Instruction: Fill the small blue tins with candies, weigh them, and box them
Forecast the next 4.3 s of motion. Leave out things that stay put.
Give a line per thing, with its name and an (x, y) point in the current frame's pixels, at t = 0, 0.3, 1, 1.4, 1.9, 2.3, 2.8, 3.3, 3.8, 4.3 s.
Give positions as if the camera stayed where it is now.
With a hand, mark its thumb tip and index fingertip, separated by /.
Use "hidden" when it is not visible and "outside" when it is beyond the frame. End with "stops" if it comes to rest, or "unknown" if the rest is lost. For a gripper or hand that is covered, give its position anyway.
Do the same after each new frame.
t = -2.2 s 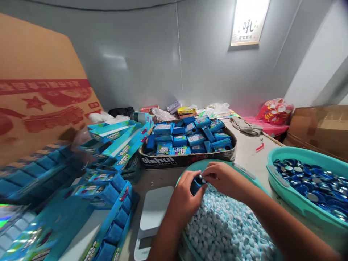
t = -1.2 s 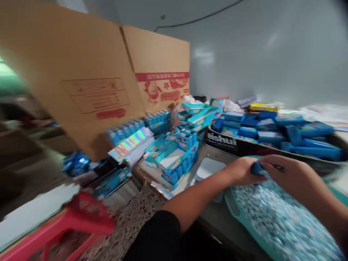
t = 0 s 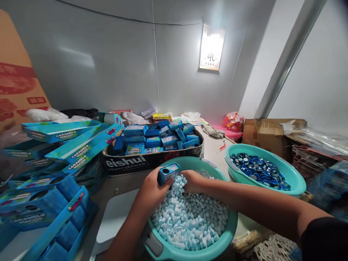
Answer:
handful of blue and white candies: (181, 181) (182, 183) (181, 161) (173, 154) (171, 157) (171, 158) (169, 162) (168, 165) stops
right hand: (182, 193)/(178, 184) (185, 190)/(178, 183) (167, 169)/(175, 164) (157, 154)/(167, 153) (158, 156)/(167, 156) (159, 156)/(167, 156) (160, 155)/(170, 156) (166, 147)/(171, 160) (172, 143)/(176, 158) (180, 138)/(175, 158)

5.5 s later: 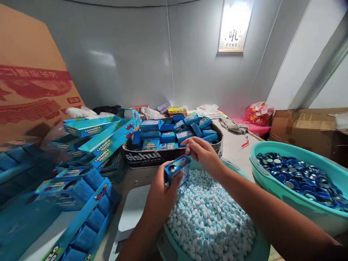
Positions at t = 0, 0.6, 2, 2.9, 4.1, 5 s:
small blue candy tin: (178, 170) (182, 183) (139, 192) (147, 176) (160, 172) (143, 192)
left hand: (180, 171)/(174, 163) (180, 179)/(177, 168) (118, 183)/(120, 175) (153, 189)/(161, 180) (158, 180)/(163, 170) (125, 173)/(125, 168)
right hand: (188, 141)/(184, 146) (184, 146)/(180, 154) (187, 140)/(194, 137) (172, 159)/(159, 176) (172, 155)/(162, 170) (180, 196)/(176, 187)

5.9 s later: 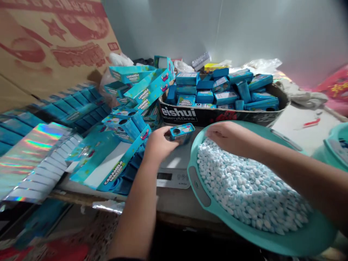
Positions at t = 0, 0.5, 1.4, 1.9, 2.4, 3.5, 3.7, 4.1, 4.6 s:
small blue candy tin: (181, 134) (196, 122) (175, 142) (175, 142) (178, 141) (180, 124) (179, 126) (190, 130) (169, 142)
left hand: (181, 140)/(179, 132) (195, 137)/(209, 126) (159, 122)/(165, 121) (152, 121)/(162, 121) (176, 148)/(173, 135) (178, 135)/(178, 122) (184, 145)/(199, 140) (187, 141)/(191, 128) (170, 138)/(161, 126)
right hand: (206, 135)/(214, 144) (213, 116)/(205, 130) (213, 155)/(214, 152) (223, 150)/(223, 155) unknown

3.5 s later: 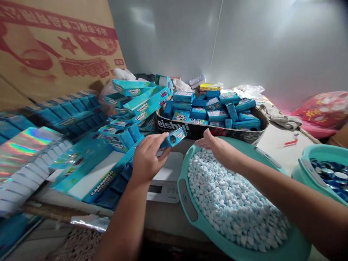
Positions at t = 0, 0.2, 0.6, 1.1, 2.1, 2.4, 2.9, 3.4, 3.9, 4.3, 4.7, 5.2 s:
small blue candy tin: (173, 138) (172, 140) (182, 143) (162, 153) (163, 153) (172, 137) (181, 147) (171, 155) stops
left hand: (171, 148)/(172, 136) (176, 157)/(190, 154) (179, 153)/(183, 142) (163, 150)/(156, 138) (158, 145)/(154, 135) (168, 150)/(173, 138) (182, 154)/(181, 139) (159, 138)/(156, 132) (154, 137)/(157, 136) (155, 137)/(158, 137) (152, 135)/(156, 136) (143, 132)/(146, 129)
right hand: (200, 129)/(194, 150) (203, 129)/(186, 151) (193, 138)/(194, 156) (194, 154)/(209, 163) (197, 166)/(196, 160) (193, 155)/(189, 152) unknown

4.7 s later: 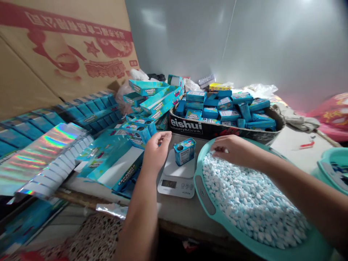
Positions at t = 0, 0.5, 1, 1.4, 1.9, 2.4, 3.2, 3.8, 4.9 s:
small blue candy tin: (185, 152) (185, 152) (185, 152) (185, 151) (185, 151) (189, 150) (114, 132) (125, 141) (131, 141)
left hand: (171, 132)/(173, 133) (163, 129)/(163, 126) (166, 131)/(168, 129) (184, 142)/(183, 135) (170, 132)/(173, 131) (192, 151)/(185, 133) (122, 117)/(108, 120) (130, 128)/(108, 137) (148, 145)/(125, 139)
right hand: (212, 153)/(212, 156) (183, 147)/(177, 148) (177, 151)/(175, 145) (216, 151)/(213, 146) (227, 165)/(225, 164) (227, 160)/(223, 159) (231, 158)/(224, 161) (224, 161)/(217, 157) (220, 144)/(218, 149)

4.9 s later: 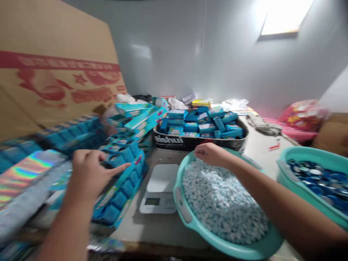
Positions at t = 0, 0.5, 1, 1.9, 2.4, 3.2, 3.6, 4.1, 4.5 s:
small blue candy tin: hidden hidden (220, 122) (198, 145) (193, 147) (203, 153) (206, 158) (208, 159) (197, 148)
right hand: (196, 153)/(196, 158) (219, 134)/(223, 132) (216, 129)/(220, 123) (210, 143)/(216, 119) (186, 205)/(186, 178) (213, 159)/(207, 164) (208, 163)/(204, 167) (207, 162)/(199, 169) (211, 158)/(204, 165)

